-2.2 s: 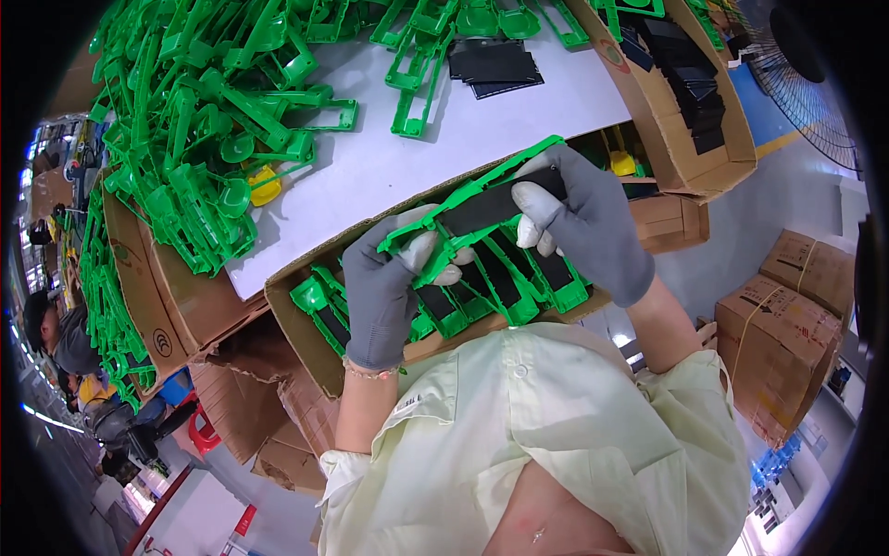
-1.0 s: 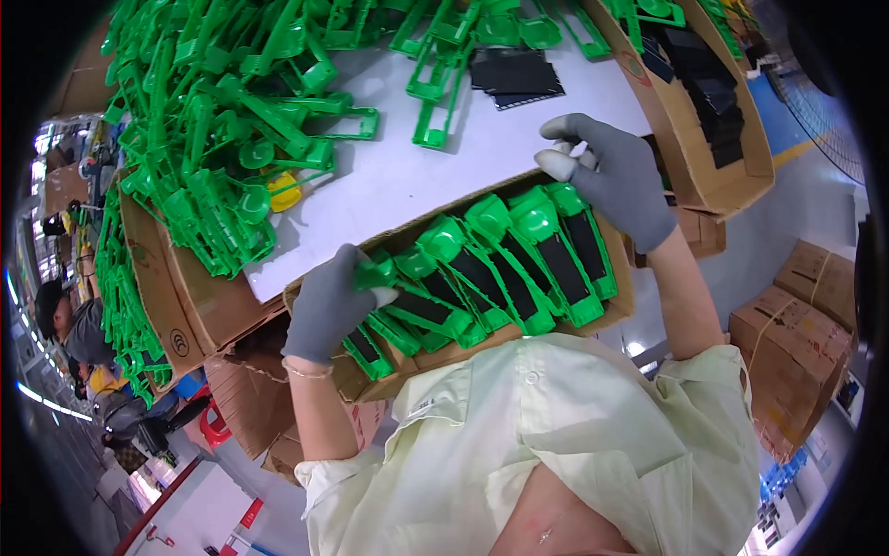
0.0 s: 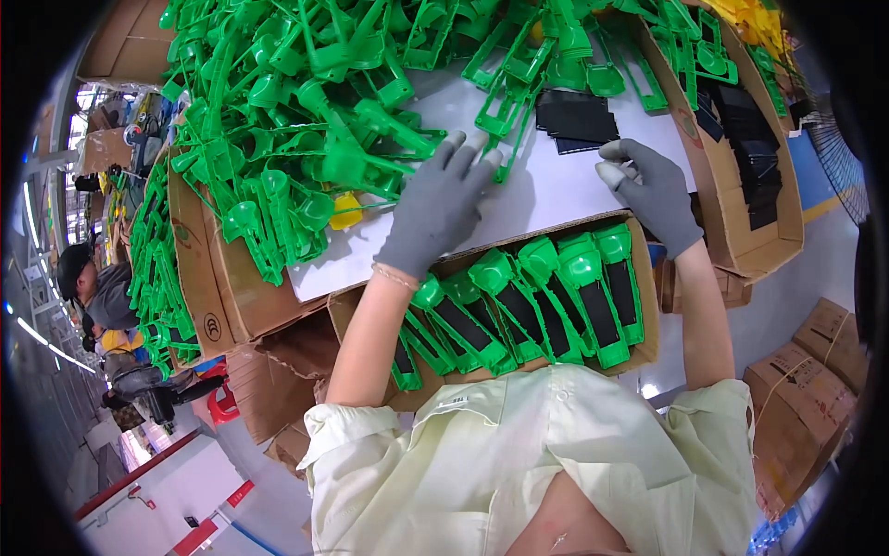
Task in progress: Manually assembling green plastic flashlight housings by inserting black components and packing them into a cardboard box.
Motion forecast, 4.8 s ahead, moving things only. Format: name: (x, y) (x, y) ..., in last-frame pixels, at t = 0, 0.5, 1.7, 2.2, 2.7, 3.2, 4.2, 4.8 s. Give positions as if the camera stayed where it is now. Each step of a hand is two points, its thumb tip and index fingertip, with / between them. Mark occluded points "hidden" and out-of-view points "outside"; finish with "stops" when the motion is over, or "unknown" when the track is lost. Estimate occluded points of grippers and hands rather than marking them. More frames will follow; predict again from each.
green flashlight housing: (407, 184) (414, 224) (405, 248) (517, 279) (537, 275) (518, 325) (444, 336) (454, 316)
black rectangular panel: hidden (573, 115) (609, 173) (557, 274) (553, 280) (516, 301) (453, 335) (459, 320)
green flashlight housing: (382, 167) (465, 187) stops
left hand: (472, 188)/(490, 156) (401, 219)/(362, 214) (353, 268)/(327, 249) (484, 299)/(493, 269) (506, 300)/(507, 277) (497, 335)/(500, 316) (422, 333)/(422, 319) (363, 26)/(317, 2)
right hand: (606, 167)/(610, 153) (611, 129)/(615, 111) (625, 159)/(616, 157) (586, 274)/(575, 252) (568, 290)/(588, 255) (563, 320)/(580, 305) (581, 289)/(585, 255) (608, 144)/(610, 124)

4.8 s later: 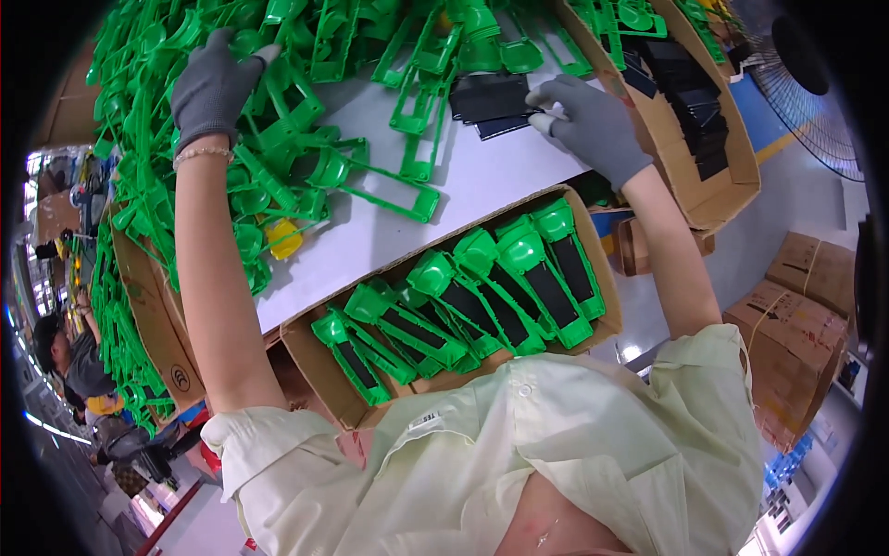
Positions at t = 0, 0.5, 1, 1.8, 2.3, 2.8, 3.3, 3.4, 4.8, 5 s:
green flashlight housing: hidden (276, 147) (290, 238) (462, 280) (474, 280) (471, 270) (479, 277) (479, 277) (410, 335) (410, 335)
black rectangular panel: hidden (488, 98) (527, 87) (485, 276) (508, 294) (511, 282) (497, 287) (493, 288) (414, 337) (414, 337)
left hand: (271, 48)/(226, 31) (234, 151)/(219, 130) (255, 286)/(251, 264) (430, 298)/(433, 269) (447, 302)/(444, 267) (443, 306)/(440, 267) (440, 311)/(446, 276) (442, 310)/(449, 276) (336, 154)/(303, 140) (339, 157)/(305, 139)
right hand: (536, 121)/(536, 101) (501, 115)/(498, 89) (522, 109)/(515, 70) (501, 257)/(503, 232) (528, 275)/(518, 268) (535, 267)/(526, 257) (517, 272)/(526, 255) (513, 271)/(522, 254) (552, 124)/(553, 105) (509, 103)/(512, 80)

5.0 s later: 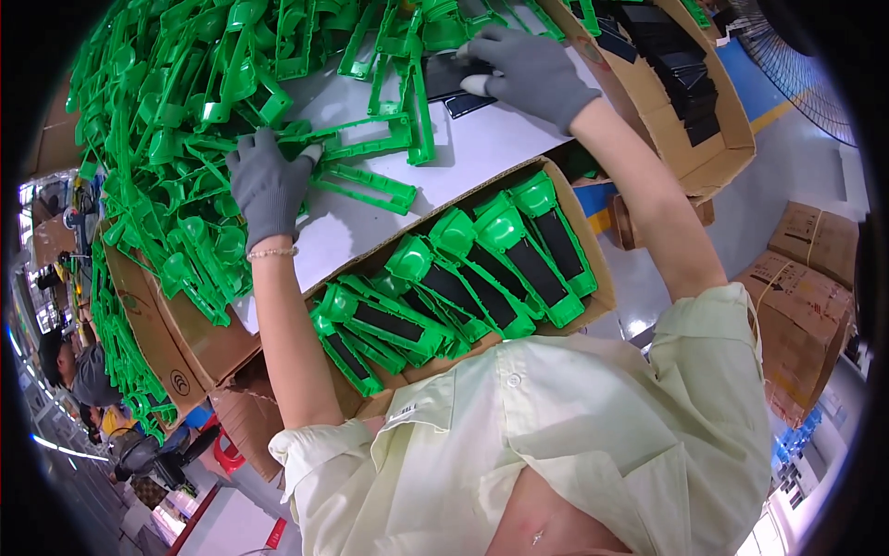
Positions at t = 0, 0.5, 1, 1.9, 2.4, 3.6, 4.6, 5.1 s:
green flashlight housing: (347, 139) (334, 154) (419, 237) (444, 240) (440, 240) (440, 343) (423, 306) (430, 300)
black rectangular panel: (456, 72) (513, 63) (447, 245) (457, 253) (464, 244) hidden (430, 306) (431, 306)
left hand: (311, 153)/(275, 139) (287, 189)/(268, 179) (377, 273)/(383, 243) (407, 282)/(410, 251) (407, 281)/(410, 249) (414, 356)/(412, 333) (386, 333)/(378, 313) (395, 337)/(391, 316)
right hand: (476, 79)/(476, 55) (528, 73)/(533, 70) (474, 233)/(477, 213) (482, 235)/(491, 210) (490, 227)/(495, 203) (486, 332)/(495, 298) (473, 272)/(466, 251) (466, 286)/(462, 252)

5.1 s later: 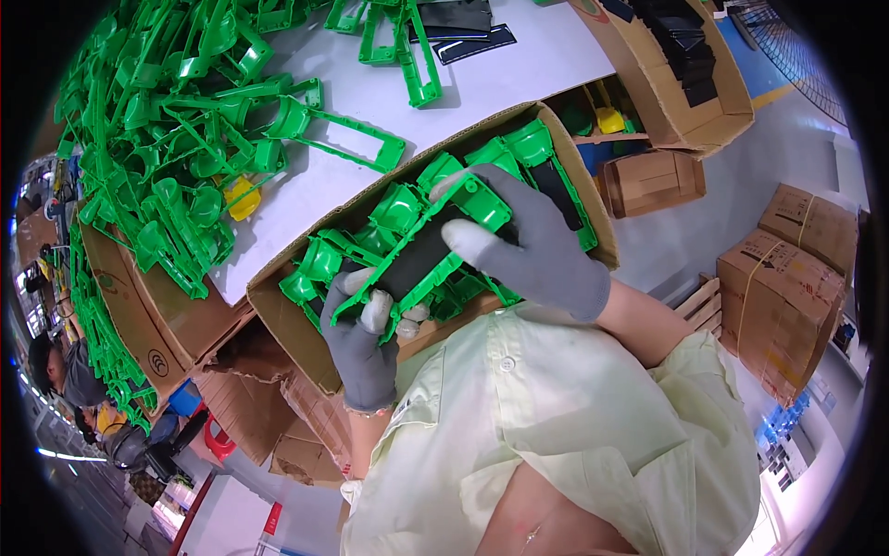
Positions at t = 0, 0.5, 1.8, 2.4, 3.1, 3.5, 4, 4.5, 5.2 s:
green flashlight housing: (420, 250) (426, 257) (379, 275) stops
black rectangular panel: (421, 257) (427, 265) (386, 279) stops
green flashlight housing: (339, 136) (339, 136) (339, 136) (313, 141) (428, 186) (468, 155) (453, 202) (317, 323) (344, 298)
black rectangular panel: hidden hidden (462, 25) (516, 102) (445, 190) (480, 159) (381, 257) (316, 329) (348, 307)
left hand: (381, 294)/(376, 273) (396, 298)/(388, 279) (353, 265)/(296, 223) (283, 150)/(266, 134) (396, 227)/(396, 199) (437, 202)/(428, 185) (416, 247)/(406, 234) (283, 320)/(275, 303) (316, 280)/(288, 258)
right hand: (459, 233)/(454, 198) (456, 233)/(463, 185) (475, 30)/(489, 14) (535, 98)/(538, 94) (474, 170)/(478, 154) (508, 130)/(529, 90) (496, 193)/(504, 177) (406, 328)/(355, 300) (401, 318)/(370, 284)

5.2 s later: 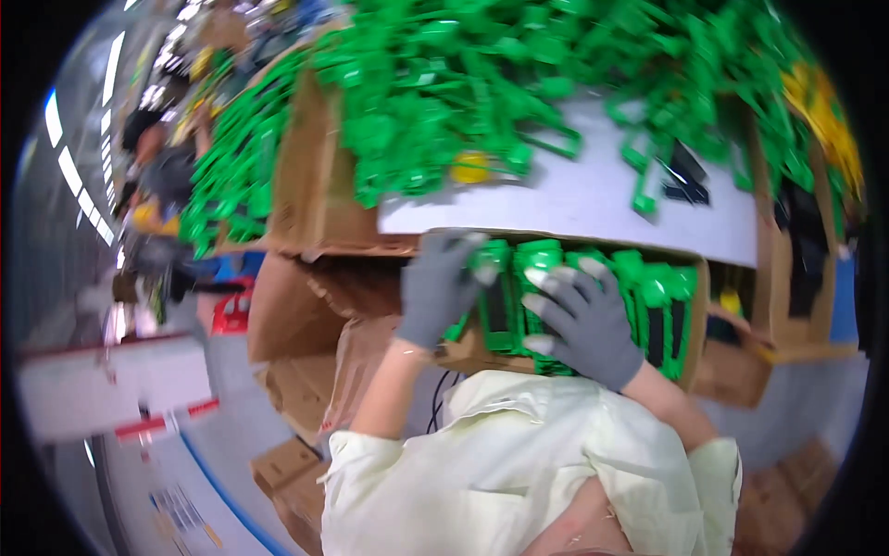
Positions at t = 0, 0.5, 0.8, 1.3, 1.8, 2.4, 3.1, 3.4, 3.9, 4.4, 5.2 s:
green flashlight housing: hidden hidden hidden (487, 106) (504, 128) (629, 240) (656, 257) (657, 261) (652, 269) (588, 314) (540, 294)
black rectangular panel: hidden hidden hidden (679, 178) (687, 159) (647, 265) (642, 273) (638, 275) (649, 283) (593, 293) (503, 306)
green flashlight housing: hidden hidden hidden (477, 140) (551, 161) (564, 162) stops
left hand: (486, 266)/(482, 234) (480, 98)/(468, 77) (471, 62)/(439, 47) (446, 76)/(444, 66) (429, 136)/(430, 123) (566, 255)/(572, 238) (582, 270)/(590, 254) (586, 274)/(594, 258) (606, 290)/(608, 273) (549, 327)/(554, 312) (534, 183)/(552, 155)
right hand: (537, 337)/(539, 298) (722, 254)/(729, 237) (722, 235)/(728, 219) (693, 196)/(701, 186) (693, 199)/(698, 189) (662, 281)/(653, 256) (650, 275)/(657, 265) (648, 278)/(658, 268) (643, 296)/(665, 277) (606, 336)/(620, 327) (707, 205)/(701, 186)

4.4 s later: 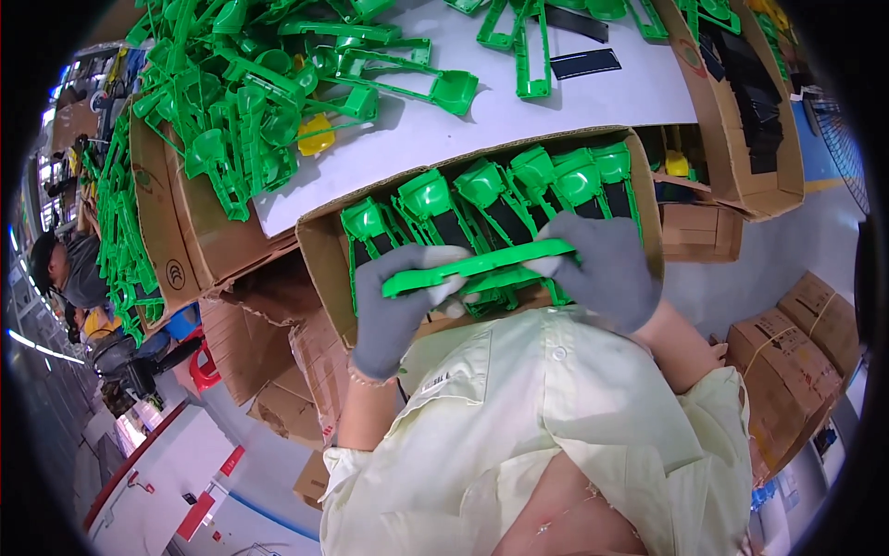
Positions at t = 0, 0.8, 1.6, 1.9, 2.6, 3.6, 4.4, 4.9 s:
green flashlight housing: (479, 267) (381, 286) stops
black rectangular panel: (475, 236) (377, 291) stops
green flashlight housing: (410, 81) (410, 81) (467, 131) (500, 181) (516, 207) (407, 260) stops
black rectangular panel: (585, 64) (587, 70) (555, 166) (535, 188) (523, 214) (404, 268) stops
green flashlight housing: (513, 8) (513, 8) (513, 8) (513, 8) (513, 8) (513, 8) (513, 8) (489, 12)
black rectangular panel: (576, 24) (576, 24) (576, 24) (576, 24) (576, 24) (565, 23) (596, 60) (608, 64)
left hand: (459, 277)/(461, 257) (381, 121)/(388, 81) (413, 172)/(408, 140) (457, 210)/(467, 179) (479, 230)/(483, 201) (358, 157)/(335, 149) (480, 30)/(458, 33) outside
right hand: (534, 260)/(549, 244) (614, 68)/(599, 49) (597, 160)/(583, 135) (568, 182)/(566, 159) (567, 201)/(582, 155) (574, 25)/(595, 25) (610, 79)/(621, 64) (612, 83)/(626, 72)

